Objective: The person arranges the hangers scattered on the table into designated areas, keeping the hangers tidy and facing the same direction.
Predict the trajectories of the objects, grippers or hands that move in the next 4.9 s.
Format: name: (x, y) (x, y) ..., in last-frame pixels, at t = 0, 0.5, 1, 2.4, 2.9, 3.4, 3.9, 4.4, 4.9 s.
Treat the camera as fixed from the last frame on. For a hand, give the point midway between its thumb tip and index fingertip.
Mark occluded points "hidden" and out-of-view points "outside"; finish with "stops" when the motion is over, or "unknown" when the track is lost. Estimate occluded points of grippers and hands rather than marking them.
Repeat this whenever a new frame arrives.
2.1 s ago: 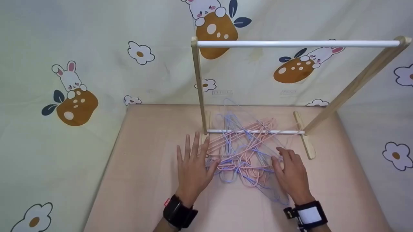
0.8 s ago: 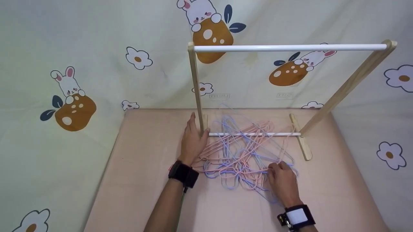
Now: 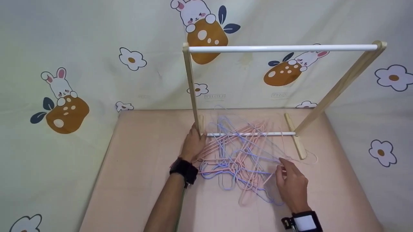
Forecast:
pink hanger: (265, 161) (273, 161) (273, 162) (319, 123) (345, 96) (352, 90) (340, 94) (340, 93) (343, 92)
left hand: (198, 129) (197, 133) (197, 136) stops
right hand: (276, 164) (280, 163) (278, 167) (333, 130) (366, 105) (374, 97) (360, 100) (362, 99) (307, 131)

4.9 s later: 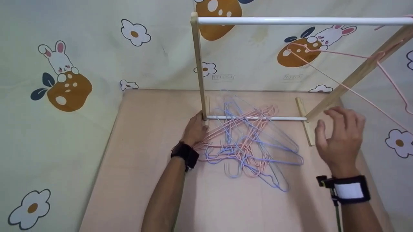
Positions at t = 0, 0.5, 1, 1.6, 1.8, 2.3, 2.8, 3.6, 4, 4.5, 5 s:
pink hanger: hidden (238, 137) (238, 137) (239, 138) (241, 139) (242, 152) (248, 154) (259, 157) (268, 152) (275, 152) (288, 151)
blue hanger: (257, 139) (257, 139) (257, 139) (257, 139) (259, 135) (260, 123) (262, 122) (262, 121) (263, 120) stops
right hand: (323, 118) (265, 158) (251, 159) (245, 172) (252, 171) (275, 164) (280, 158) (284, 147) (283, 141) (284, 141) (290, 139)

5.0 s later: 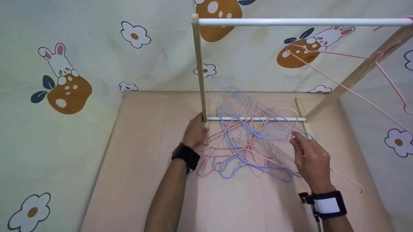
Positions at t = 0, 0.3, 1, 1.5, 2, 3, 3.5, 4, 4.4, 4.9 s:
pink hanger: (289, 151) (297, 152) (311, 148) (327, 136) (350, 112) (369, 76) (361, 80) (357, 80) (357, 78) (357, 77)
right hand: (290, 139) (295, 138) (309, 133) (327, 120) (361, 91) (386, 55) (377, 65) (374, 65) (374, 65) (368, 72)

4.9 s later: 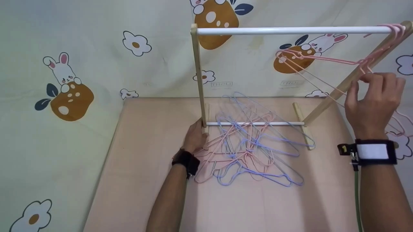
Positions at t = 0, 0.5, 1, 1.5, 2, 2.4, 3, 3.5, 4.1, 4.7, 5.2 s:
pink hanger: (226, 148) (226, 148) (226, 148) (227, 149) (227, 148) (227, 150) (230, 158) (237, 161) (247, 165) (257, 165) (260, 164)
blue hanger: (254, 162) (254, 162) (254, 162) hidden hidden hidden (259, 167) hidden hidden (261, 168) (261, 168)
right hand: (361, 77) (315, 105) (267, 141) (250, 156) (249, 156) (252, 158) (253, 158) (257, 155) (256, 151) (266, 154) (269, 158)

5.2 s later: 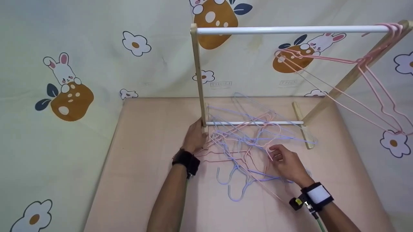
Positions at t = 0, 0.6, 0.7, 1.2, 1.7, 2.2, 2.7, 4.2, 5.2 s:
pink hanger: (260, 164) (275, 158) (277, 157) (288, 153) (313, 135) (334, 111) (354, 88) (347, 83) (346, 83)
right hand: (269, 157) (279, 150) (281, 150) (289, 145) (318, 127) (342, 103) (370, 77) (363, 77) (303, 121)

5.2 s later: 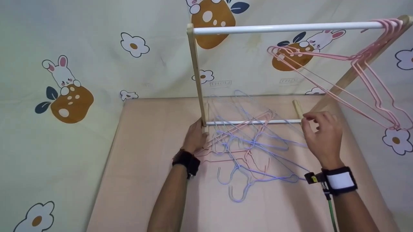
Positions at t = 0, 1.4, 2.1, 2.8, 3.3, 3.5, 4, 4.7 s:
pink hanger: (238, 143) (238, 143) (239, 143) (243, 145) (245, 151) (245, 156) (245, 159) (244, 159)
blue hanger: (262, 167) (262, 167) (262, 167) (267, 168) (273, 163) (272, 157) (270, 150) (270, 150)
right hand: (303, 119) (251, 176) (247, 168) (254, 167) (266, 161) (267, 157) (263, 150) (256, 171)

